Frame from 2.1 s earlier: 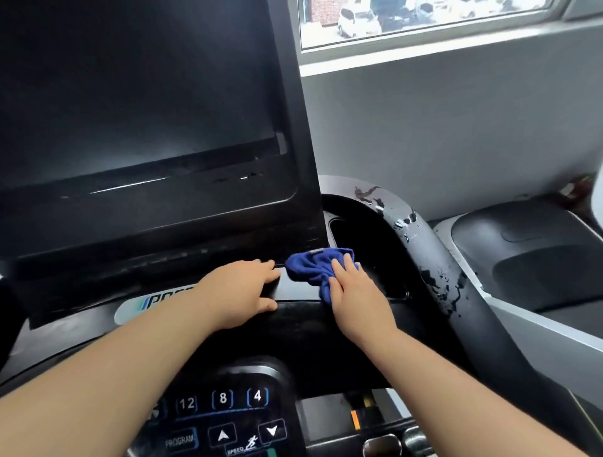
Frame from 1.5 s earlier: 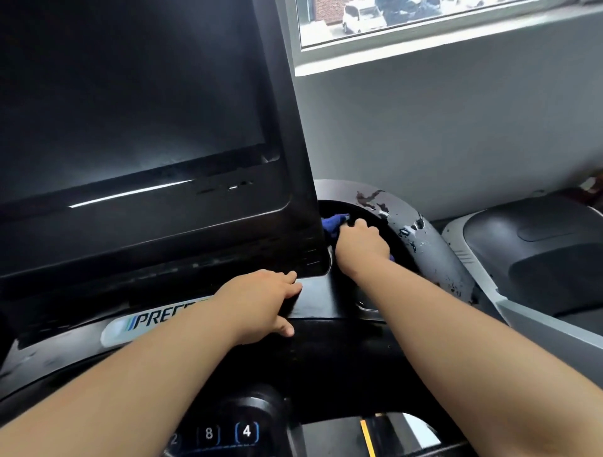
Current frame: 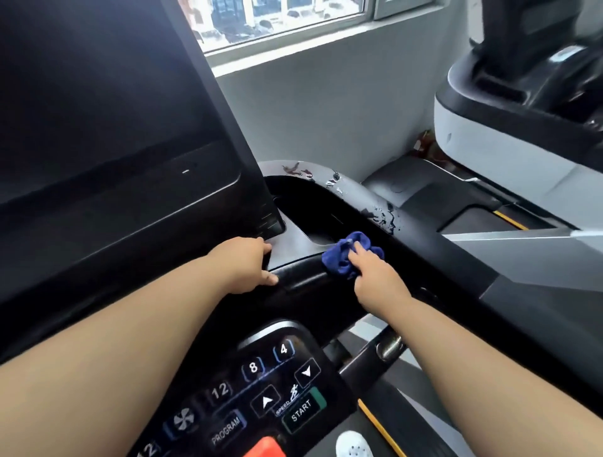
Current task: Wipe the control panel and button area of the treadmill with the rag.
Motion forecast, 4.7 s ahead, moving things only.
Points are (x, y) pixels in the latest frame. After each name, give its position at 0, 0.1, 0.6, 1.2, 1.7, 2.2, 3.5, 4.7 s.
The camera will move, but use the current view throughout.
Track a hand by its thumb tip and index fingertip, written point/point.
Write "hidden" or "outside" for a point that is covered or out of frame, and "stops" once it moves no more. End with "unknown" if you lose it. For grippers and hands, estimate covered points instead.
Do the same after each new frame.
blue rag: (350, 254) (319, 262) (266, 267) (223, 280) (197, 287) (145, 304) (69, 355) outside
left hand: (279, 277)/(273, 236) (279, 277)/(272, 237) (241, 284)/(236, 256) (164, 337)/(148, 297) (122, 368)/(118, 325) (56, 418)/(54, 378) (110, 352)/(107, 305) outside
right hand: (363, 274)/(345, 243) (338, 281)/(315, 245) (281, 281)/(253, 258) (246, 273)/(215, 268) (219, 286)/(194, 270) (161, 302)/(157, 288) (141, 336)/(152, 310) (9, 419)/outside

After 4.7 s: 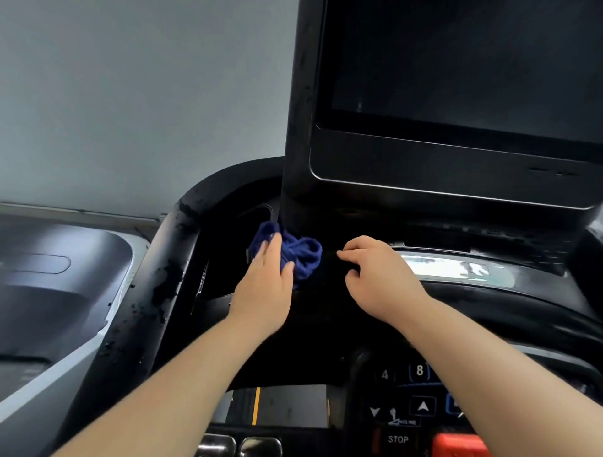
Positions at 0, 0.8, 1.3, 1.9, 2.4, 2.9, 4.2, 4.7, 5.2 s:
blue rag: (285, 250) (281, 257) (270, 288) (228, 311) (258, 175) hidden (198, 336) (227, 325) (231, 339)
left hand: (289, 260)/(276, 229) (271, 264)/(274, 238) (280, 317)/(283, 281) (226, 333)/(228, 288) (276, 200)/(274, 170) (216, 263)/(222, 243) (133, 360)/(154, 322) (127, 348)/(149, 331) (113, 347)/(143, 329)
right hand: (351, 265)/(334, 244) (354, 266)/(334, 246) (361, 259)/(334, 257) (328, 266)/(304, 265) (327, 262)/(305, 262) (326, 269)/(304, 268) (205, 360)/(193, 325) (236, 329)/(232, 309) (250, 346)/(240, 330)

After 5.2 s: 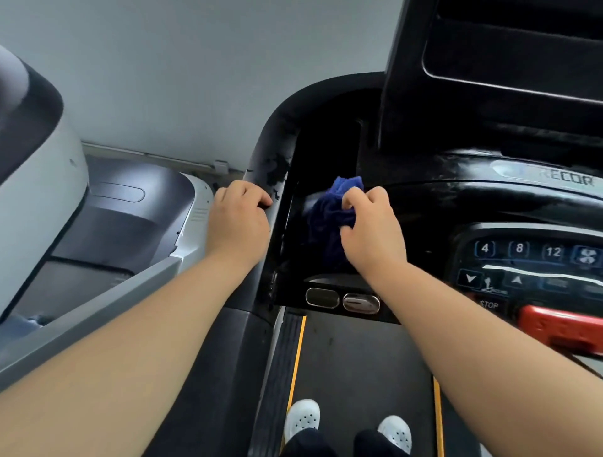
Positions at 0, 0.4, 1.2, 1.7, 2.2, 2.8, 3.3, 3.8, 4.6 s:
blue rag: (334, 219) (360, 226) (380, 232) (338, 228) (377, 185) (367, 200) (379, 181) (349, 187) (328, 233)
left hand: (243, 210)/(262, 203) (265, 208)/(280, 206) (350, 268)/(370, 265) (314, 255)/(321, 255) (369, 195)/(373, 174) (355, 167)/(357, 172) (357, 173)/(379, 111) (248, 207)/(269, 195) (267, 221)/(284, 212)
right hand: (350, 227)/(343, 211) (387, 220)/(374, 208) (462, 203)/(448, 188) (469, 203)/(454, 194) (401, 179)/(388, 172) (374, 181)/(397, 180) (399, 177)/(374, 127) (333, 201)/(332, 182) (350, 242)/(347, 232)

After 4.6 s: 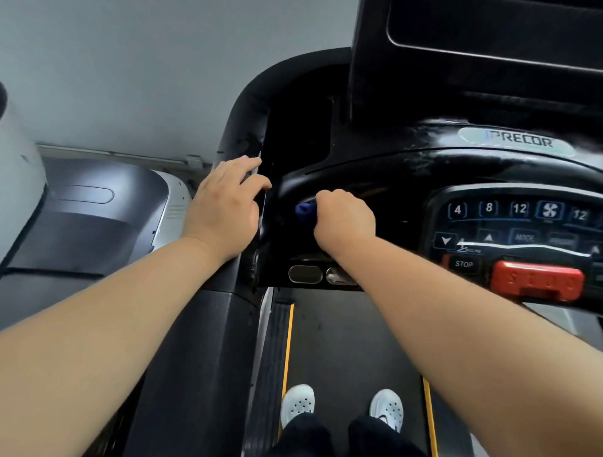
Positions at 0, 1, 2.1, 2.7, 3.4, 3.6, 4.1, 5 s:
blue rag: (306, 210) (341, 199) outside (399, 144) (553, 144) outside outside outside
left hand: (243, 201)/(260, 191) (270, 202)/(283, 195) outside (399, 140)/(387, 128) (556, 156)/(570, 132) outside (596, 224)/outside (597, 238)/outside
right hand: (328, 218)/(325, 208) (362, 195)/(353, 182) outside outside/(581, 134) outside outside outside outside

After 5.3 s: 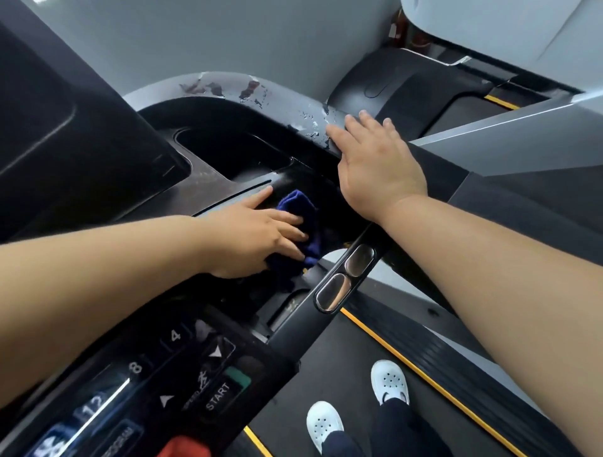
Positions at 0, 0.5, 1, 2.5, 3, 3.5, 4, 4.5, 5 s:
blue rag: (297, 226) (211, 186) (184, 160) (231, 170) (172, 128) (268, 158) outside outside outside
left hand: (265, 265)/(309, 255) (215, 192)/(203, 165) (140, 203)/(159, 198) (184, 194)/(188, 187) (189, 198)/(190, 184) (186, 200)/(192, 192) outside outside outside
right hand: (346, 152)/(332, 118) (273, 181)/(252, 158) (206, 176)/(189, 142) (240, 168)/(236, 174) (186, 133)/(177, 130) (254, 138)/(252, 153) (12, 232)/outside outside outside

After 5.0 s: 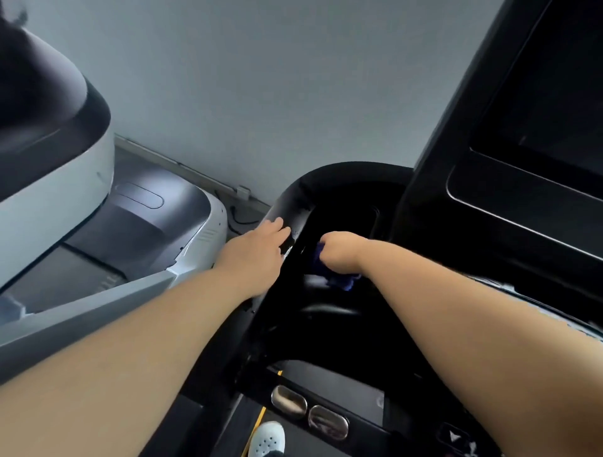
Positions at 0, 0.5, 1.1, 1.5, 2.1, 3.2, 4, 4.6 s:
blue rag: (334, 271) (312, 276) (359, 220) (353, 272) (344, 242) hidden hidden (337, 217)
left hand: (279, 243)/(290, 219) (275, 241)/(287, 230) (289, 216)/(290, 221) (294, 221)/(293, 223) (342, 266)/(357, 214) (314, 212)/(318, 215) (324, 223)/(324, 227) (350, 210)/(363, 201)
right hand: (326, 258)/(322, 258) (301, 268)/(307, 266) (363, 213)/(362, 207) (339, 264)/(340, 270) (340, 241)/(331, 229) (385, 263)/(372, 257) (382, 262)/(373, 262) (385, 260)/(377, 251)

